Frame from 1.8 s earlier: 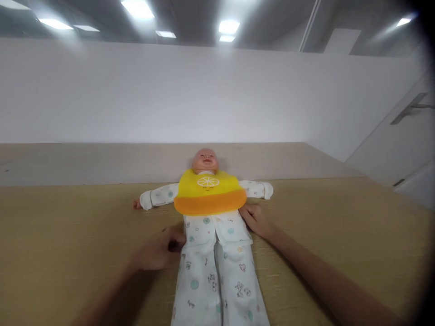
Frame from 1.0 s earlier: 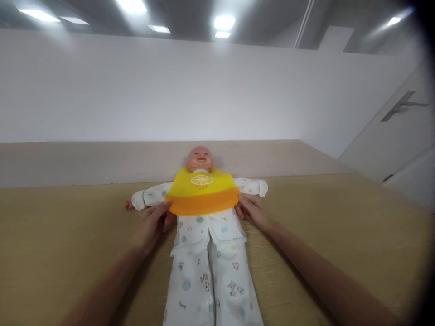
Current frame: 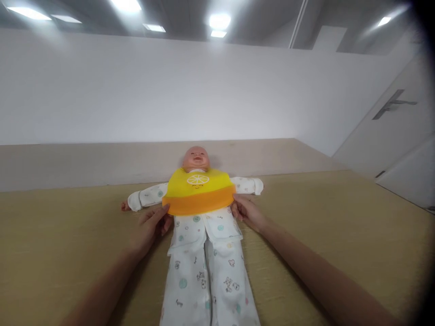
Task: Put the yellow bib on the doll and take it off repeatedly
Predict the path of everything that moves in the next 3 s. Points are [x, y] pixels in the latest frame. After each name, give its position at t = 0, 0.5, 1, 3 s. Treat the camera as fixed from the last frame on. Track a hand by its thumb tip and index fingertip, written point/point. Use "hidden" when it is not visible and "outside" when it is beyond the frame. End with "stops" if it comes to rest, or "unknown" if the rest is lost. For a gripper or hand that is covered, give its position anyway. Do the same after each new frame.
yellow bib with orange pocket: [198, 190] [199, 191] [199, 191] [199, 205]
baby doll in white pajamas: [203, 225] [203, 225] [203, 225] [203, 237]
left hand: [168, 205]/[165, 228] [169, 207]/[166, 228] [170, 207]/[168, 226] [186, 156]/[191, 160]
right hand: [233, 195]/[236, 212] [231, 198]/[236, 214] [231, 197]/[233, 210] [212, 156]/[208, 157]

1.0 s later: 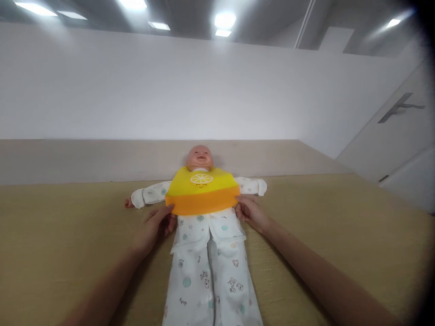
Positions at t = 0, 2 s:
yellow bib with orange pocket: [202, 189] [201, 204]
baby doll in white pajamas: [207, 225] [206, 235]
left hand: [173, 205]/[171, 223] [190, 155]/[194, 158]
right hand: [235, 197]/[237, 209] [215, 155]/[211, 155]

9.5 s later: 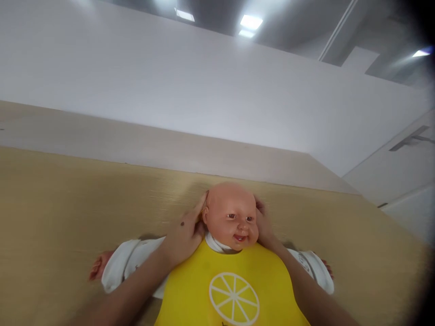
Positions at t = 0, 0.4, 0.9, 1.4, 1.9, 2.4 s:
left hand: [203, 221]/[207, 193] [203, 221]/[208, 200] [201, 223]/[205, 203] [198, 219]/[198, 201] [203, 207]/[197, 192] [206, 215]/[207, 207]
right hand: [247, 200]/[247, 207] [243, 200]/[243, 206] [239, 199]/[239, 208] [240, 202]/[242, 208] [265, 185]/[260, 194] [240, 210]/[231, 199]

